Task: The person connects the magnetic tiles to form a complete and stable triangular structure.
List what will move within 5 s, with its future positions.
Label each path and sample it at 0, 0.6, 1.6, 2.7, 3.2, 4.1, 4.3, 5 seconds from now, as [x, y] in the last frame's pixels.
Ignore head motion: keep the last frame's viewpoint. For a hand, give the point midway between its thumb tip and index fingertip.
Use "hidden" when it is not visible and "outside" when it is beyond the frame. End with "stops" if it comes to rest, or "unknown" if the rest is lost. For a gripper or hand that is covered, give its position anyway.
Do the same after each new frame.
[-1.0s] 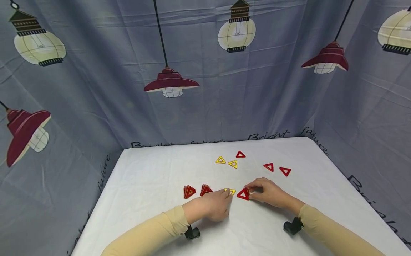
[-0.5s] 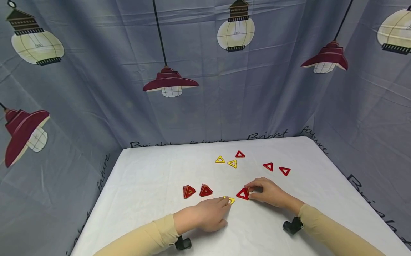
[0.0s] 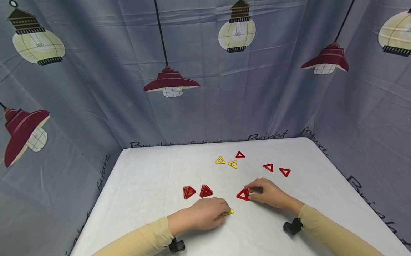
yellow and red triangle tile: [229, 212] [228, 210] [228, 209] [232, 192] [237, 189] [242, 191] stops
left hand: [231, 216] [232, 213] [229, 212] [237, 194] [242, 190] [244, 192] stops

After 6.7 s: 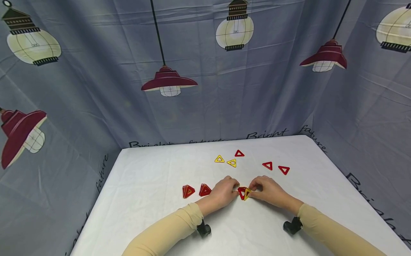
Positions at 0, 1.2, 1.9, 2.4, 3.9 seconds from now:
yellow triangle tile: [219, 159] [219, 159] [220, 159] [220, 162] [231, 188]
left hand: [242, 190] [225, 166] [228, 168] [226, 171] [237, 202]

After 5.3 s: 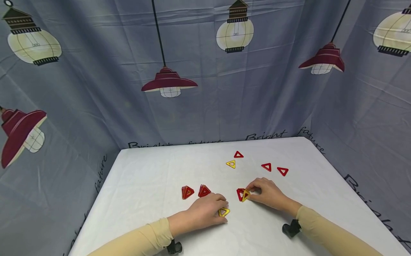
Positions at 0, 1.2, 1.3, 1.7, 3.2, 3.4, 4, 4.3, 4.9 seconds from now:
yellow and red triangle tile: [245, 195] [245, 195] [245, 195] [245, 195] [242, 194] [242, 194] [241, 194] [237, 192] [220, 187]
yellow triangle tile: [223, 212] [225, 210] [225, 208] [229, 199] [238, 192] [239, 192] [238, 192] [234, 190] [218, 183]
left hand: [231, 215] [226, 212] [227, 211] [233, 202] [244, 193] [244, 193] [243, 192] [239, 191] [223, 185]
right hand: [251, 196] [251, 196] [251, 196] [251, 196] [247, 195] [247, 196] [247, 195] [243, 194] [228, 190]

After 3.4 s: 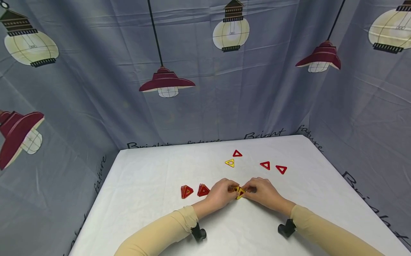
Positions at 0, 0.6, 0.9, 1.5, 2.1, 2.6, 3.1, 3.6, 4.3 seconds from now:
yellow and red triangle tile: [241, 193] [240, 192] [236, 191] [219, 186] stops
yellow triangle tile: [238, 191] [236, 190] [233, 189] [217, 182] [215, 183] stops
yellow triangle tile: [230, 163] [230, 163] [230, 163] [230, 163] [230, 163] [230, 163] [230, 163] [234, 165] [240, 169]
left hand: [243, 191] [242, 191] [238, 189] [222, 184] [237, 175] [253, 184] [252, 178] [246, 170] [253, 180]
right hand: [246, 194] [246, 194] [242, 193] [227, 189] [236, 185] [255, 181] [265, 173] stops

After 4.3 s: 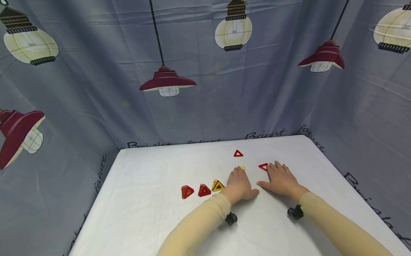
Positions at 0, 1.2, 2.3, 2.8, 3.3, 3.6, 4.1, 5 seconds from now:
yellow triangle tile: [241, 169] [252, 202] [251, 197] stops
red and yellow triangle tile: [263, 167] [264, 186] [262, 186] [259, 186] [257, 187] [261, 184] [262, 186] [260, 188]
left hand: [254, 181] [254, 211] [252, 205] stops
right hand: [268, 176] [271, 194] [264, 187] [262, 188] [260, 189] [261, 185] [262, 189] [262, 192]

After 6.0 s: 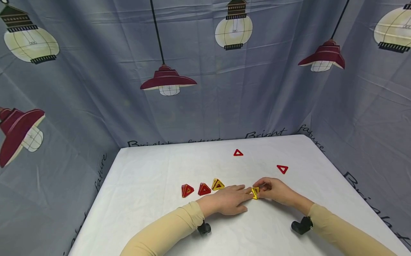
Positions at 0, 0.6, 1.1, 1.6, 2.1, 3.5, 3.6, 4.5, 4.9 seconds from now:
red triangle tile: [238, 153] [238, 153] [238, 153] [238, 152] [242, 156] [240, 188] [240, 190] [228, 213] [229, 210]
left hand: [255, 204] [253, 194] [249, 160] [249, 159] [248, 166] [243, 201] [242, 203] [233, 216] [235, 213]

